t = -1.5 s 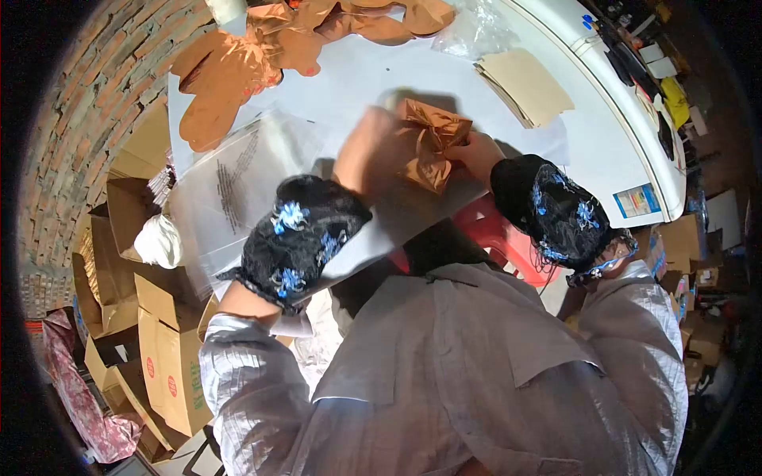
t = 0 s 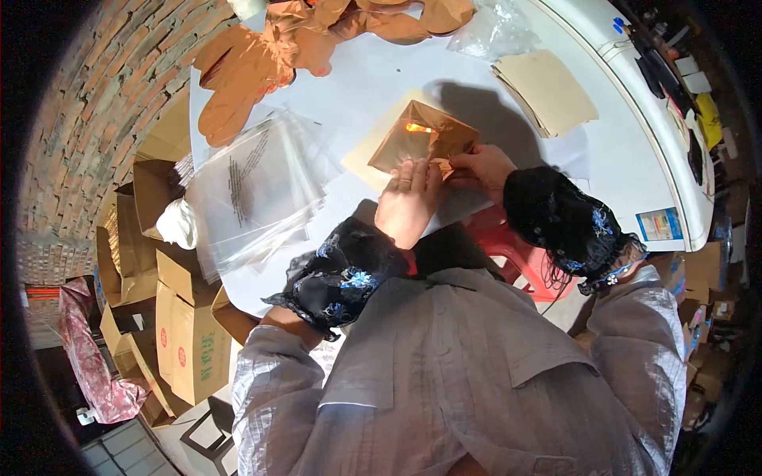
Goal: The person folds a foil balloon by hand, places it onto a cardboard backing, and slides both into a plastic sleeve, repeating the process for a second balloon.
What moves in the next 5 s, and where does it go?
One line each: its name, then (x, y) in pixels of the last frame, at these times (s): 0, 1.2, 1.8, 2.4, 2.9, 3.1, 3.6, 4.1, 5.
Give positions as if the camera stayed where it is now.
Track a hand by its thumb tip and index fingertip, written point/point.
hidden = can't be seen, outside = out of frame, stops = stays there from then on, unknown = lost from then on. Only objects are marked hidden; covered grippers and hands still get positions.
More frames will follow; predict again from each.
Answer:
left hand: (428, 188)/(432, 162) (428, 193)/(433, 165) (438, 187)/(436, 169) (439, 184)/(439, 166) (430, 191)/(439, 163) (423, 197)/(440, 166) (447, 201)/(445, 167) (447, 204)/(445, 174) (440, 191)/(440, 154)
right hand: (450, 159)/(447, 159) (468, 168)/(460, 146) (464, 173)/(458, 153) (462, 172)/(454, 156) (458, 166)/(453, 162) (463, 168)/(456, 162) (466, 135)/(463, 125) (446, 124)/(449, 125) (449, 123)/(447, 111)

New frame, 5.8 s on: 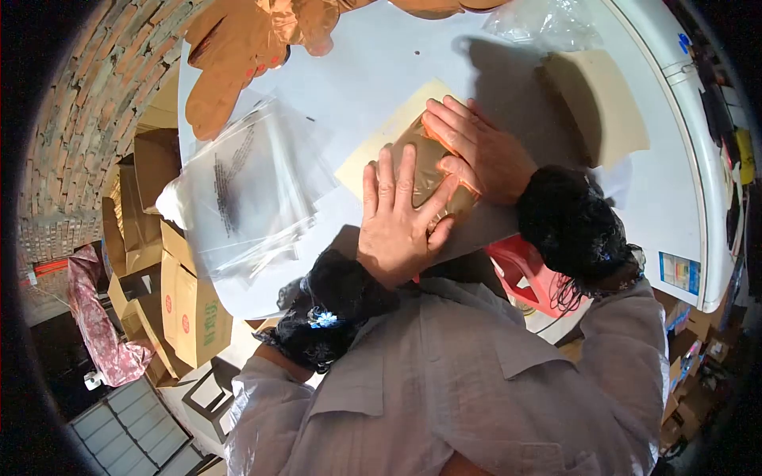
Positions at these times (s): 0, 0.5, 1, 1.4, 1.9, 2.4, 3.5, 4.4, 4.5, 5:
copper foil balloon: (426, 167) (450, 162) (457, 159) (450, 161) (449, 160) (461, 154) (566, 259) (499, 243) (498, 239) (498, 235)
beige cardboard backing: (375, 150) (375, 150) (375, 150) (375, 150) (378, 166) (390, 195) (511, 318) (452, 277) (450, 273) (461, 289)
clear plastic sleeve: hidden hidden hidden hidden hidden (234, 187) (406, 208) (410, 184) (409, 184) (395, 205)
left hand: (447, 221)/(456, 175) (456, 224)/(458, 176) (455, 225)/(457, 177) (456, 227)/(456, 178) (456, 226)/(454, 175) (284, 188)/(238, 176) (396, 254)/(384, 239) (409, 236)/(405, 223) (407, 238)/(403, 228) (423, 264)/(419, 254)
right hand: (452, 157)/(431, 115) (516, 102)/(503, 88) (502, 132)/(493, 131) (515, 154)/(496, 157) (468, 192)/(461, 184) (490, 194)/(485, 178) (559, 312)/(563, 296) (520, 287)/(514, 270) (519, 283)/(512, 264) (511, 279)/(502, 262)

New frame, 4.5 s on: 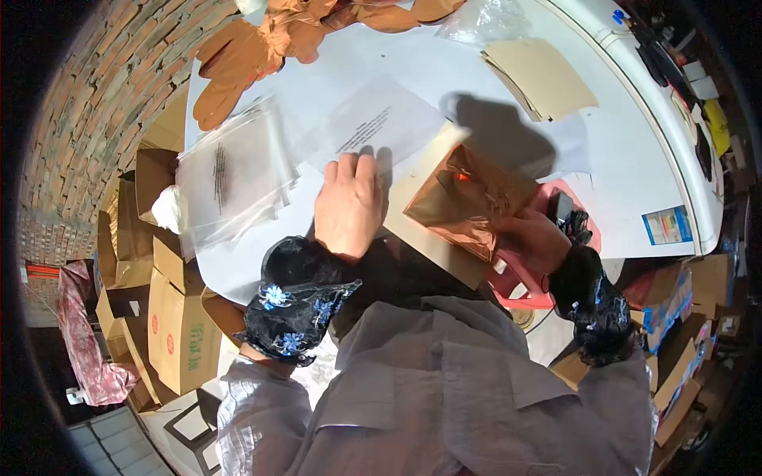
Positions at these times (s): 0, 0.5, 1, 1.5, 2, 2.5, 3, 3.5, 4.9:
copper foil balloon: (468, 200) (463, 186) (461, 175) (485, 187) (469, 185) (472, 197) (475, 201) (476, 204) (465, 193)
beige cardboard backing: (417, 205) (427, 201) (417, 185) (444, 191) (418, 196) (420, 198) (427, 197) (430, 199) (419, 192)
clear plastic sleeve: (373, 129) (362, 142) (362, 132) (391, 134) (385, 132) (394, 121) (412, 144) (411, 153) (430, 156)
left hand: (375, 181)/(370, 167) (391, 201)/(385, 186) (395, 197)/(391, 183) (425, 204)/(419, 187) (390, 166)/(376, 129) (444, 126)/(444, 100) (466, 118)/(472, 105) (461, 124)/(455, 126) (415, 188)/(413, 177)
right hand: (497, 242)/(486, 223) (485, 229)/(472, 211) (477, 194)/(466, 189) (502, 231)/(496, 207) (496, 206)/(484, 201) (499, 222)/(490, 218) (504, 221)/(494, 220) (505, 217)/(494, 212) (485, 224)/(478, 211)

